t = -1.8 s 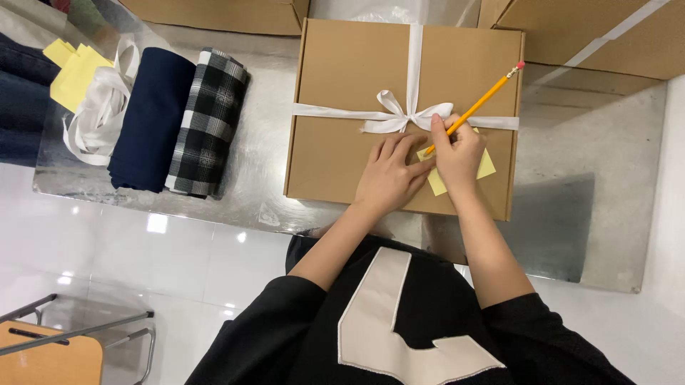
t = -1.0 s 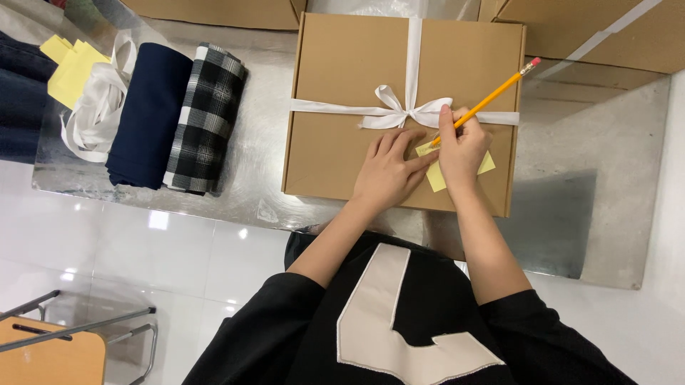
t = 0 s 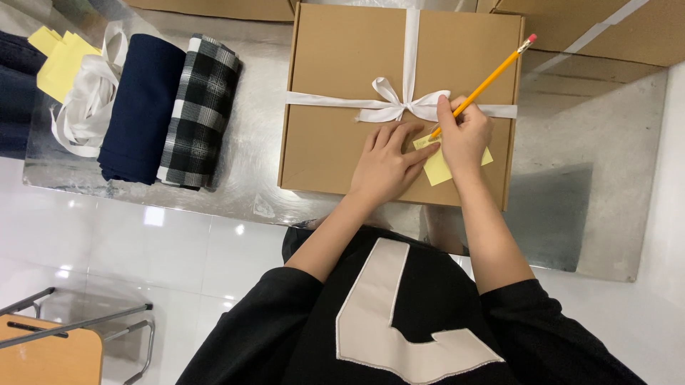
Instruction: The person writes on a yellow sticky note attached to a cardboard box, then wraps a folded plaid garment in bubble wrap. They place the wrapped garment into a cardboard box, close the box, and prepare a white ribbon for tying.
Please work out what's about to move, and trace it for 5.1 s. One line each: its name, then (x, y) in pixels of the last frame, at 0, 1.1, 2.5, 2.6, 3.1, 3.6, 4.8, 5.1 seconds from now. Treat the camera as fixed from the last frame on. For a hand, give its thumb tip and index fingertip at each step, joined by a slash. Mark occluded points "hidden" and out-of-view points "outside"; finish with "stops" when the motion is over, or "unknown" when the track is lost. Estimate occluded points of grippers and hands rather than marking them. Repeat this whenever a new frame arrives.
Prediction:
yellow pencil: (483, 88) (489, 86) (505, 86) (511, 86) (514, 86) (523, 88) (469, 92) (468, 92)
right hand: (444, 97)/(445, 119) (453, 99)/(450, 118) (465, 96)/(462, 117) (469, 92)/(465, 115) (474, 93)/(469, 114) (484, 90)/(475, 111) (435, 105)/(436, 126) (435, 105)/(437, 126)

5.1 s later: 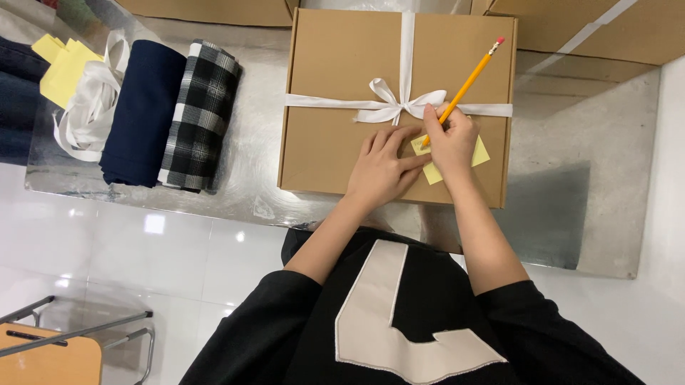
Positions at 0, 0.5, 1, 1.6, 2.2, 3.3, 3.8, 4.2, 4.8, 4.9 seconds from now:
yellow pencil: (462, 93) (477, 90) (471, 90) (474, 88) (481, 90) (497, 157) (500, 165) (519, 96) (483, 70) (470, 73)
yellow sticky note with writing: (449, 156) (449, 156) (449, 156) (449, 156) (449, 156) (448, 151) (451, 152) (472, 76) (456, 62) (448, 66)
left hand: (421, 168)/(429, 159) (419, 167)/(431, 157) (420, 169)/(433, 159) (420, 167)/(433, 159) (422, 162)/(436, 158) (422, 172)/(432, 164) (420, 174)/(433, 159) (407, 123)/(417, 108) (417, 63)/(411, 54) (415, 66)/(409, 59)
right hand: (429, 106)/(432, 126) (442, 100)/(442, 124) (436, 104)/(439, 124) (439, 104)/(441, 123) (443, 102)/(449, 128) (482, 132)/(489, 132) (477, 149)/(497, 146) (505, 66)/(520, 71) (488, 49)/(492, 50) (478, 53)/(482, 54)

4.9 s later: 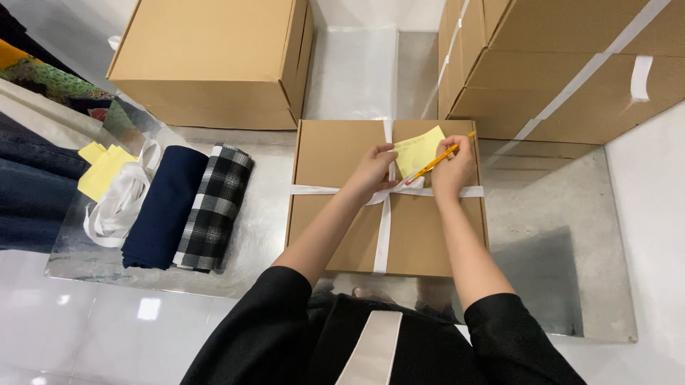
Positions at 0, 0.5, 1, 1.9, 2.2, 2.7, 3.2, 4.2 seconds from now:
yellow pencil: (440, 158) (432, 158) (433, 161) (424, 153) (424, 153) (393, 148) (225, 179) (194, 120)
left hand: (394, 155)/(390, 149) (388, 152)/(378, 151) (388, 146)/(380, 140) (388, 169)/(391, 150) (387, 170)/(390, 151) (390, 181)/(376, 172) (241, 187)/(244, 176) (211, 127)/(202, 127)
right hand: (444, 143)/(446, 144) (438, 148)/(437, 147) (439, 152)/(433, 150) (415, 142)/(413, 140) (422, 142)/(425, 139) (392, 161)/(399, 118) (311, 174)/(299, 157) (332, 130)/(326, 129)

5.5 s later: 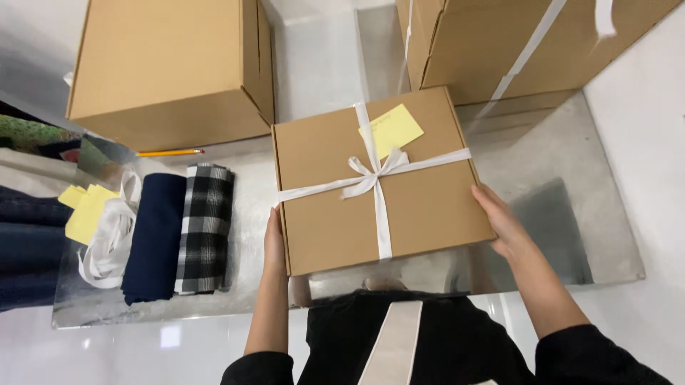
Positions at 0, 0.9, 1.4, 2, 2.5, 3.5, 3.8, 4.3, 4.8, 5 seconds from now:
cardboard box tied with white ribbon: (378, 180) (306, 63) outside outside outside outside stops
left hand: (273, 207)/(295, 199) (131, 140)/(128, 106) outside outside outside (345, 175)/(333, 154) (346, 174)/(335, 156) (346, 159)/(334, 142) (333, 204)/(326, 185) (337, 215)/(330, 195)
right hand: (473, 188)/(463, 184) (494, 83)/(463, 48) outside outside outside (378, 159)/(386, 137) (374, 149)/(380, 130) (369, 129)/(376, 114) (362, 123)/(373, 117) (363, 120)/(369, 120)

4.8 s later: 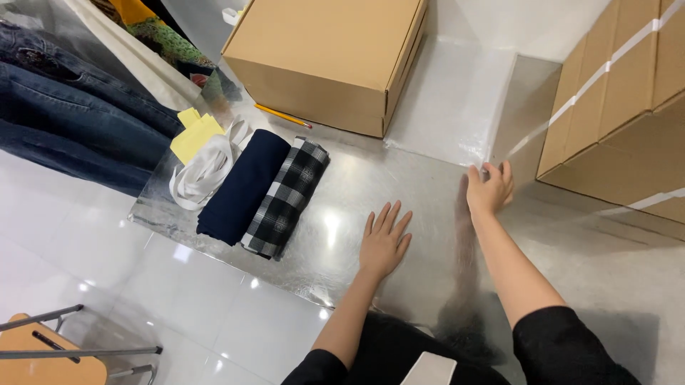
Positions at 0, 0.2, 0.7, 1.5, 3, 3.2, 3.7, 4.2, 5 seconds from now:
clear plastic bag: (453, 102) (452, 103) (476, 194) (459, 205) (453, 217) (451, 218) (450, 221) (457, 229) (419, 265)
left hand: (409, 235)/(411, 213) (409, 248)/(409, 224) (397, 223)/(385, 209) (427, 274)/(429, 246) (384, 289)/(392, 273) (368, 277)/(349, 255) (344, 255)/(347, 258) (361, 276)/(358, 284) (336, 311)/(327, 317)
right hand: (471, 168)/(483, 165) (470, 164)/(476, 166) (499, 272)/(495, 276) (428, 247)/(449, 223) (480, 185)/(493, 147) (466, 268)/(473, 243) (503, 310)/(505, 311) (512, 317)/(517, 328) (412, 345)/(420, 343)

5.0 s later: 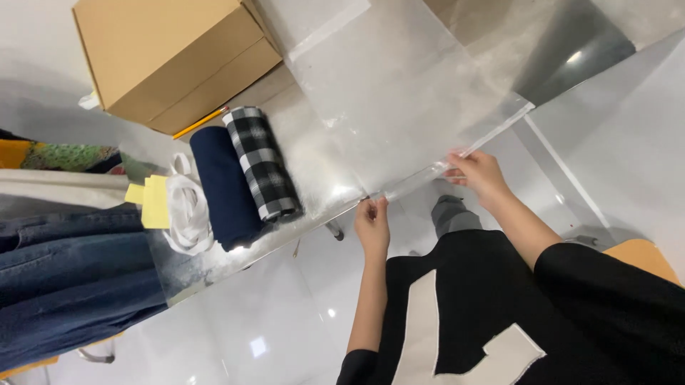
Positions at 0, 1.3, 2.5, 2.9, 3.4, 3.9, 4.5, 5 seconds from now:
clear plastic bag: (396, 96) (404, 93) outside (392, 43) (392, 46) outside (411, 64) (388, 31)
left hand: (382, 201)/(381, 212) (408, 179)/(374, 177) (361, 7)/outside (408, 124)/(395, 104) (337, 43)/(329, 27) (372, 80)/(364, 50) (380, 75)/(365, 57) (403, 130)/(375, 104)
right hand: (448, 156)/(454, 156) (519, 99)/(517, 74) outside (502, 58)/(491, 37) outside (485, 7)/outside (490, 20)/outside (477, 59)/(475, 20)

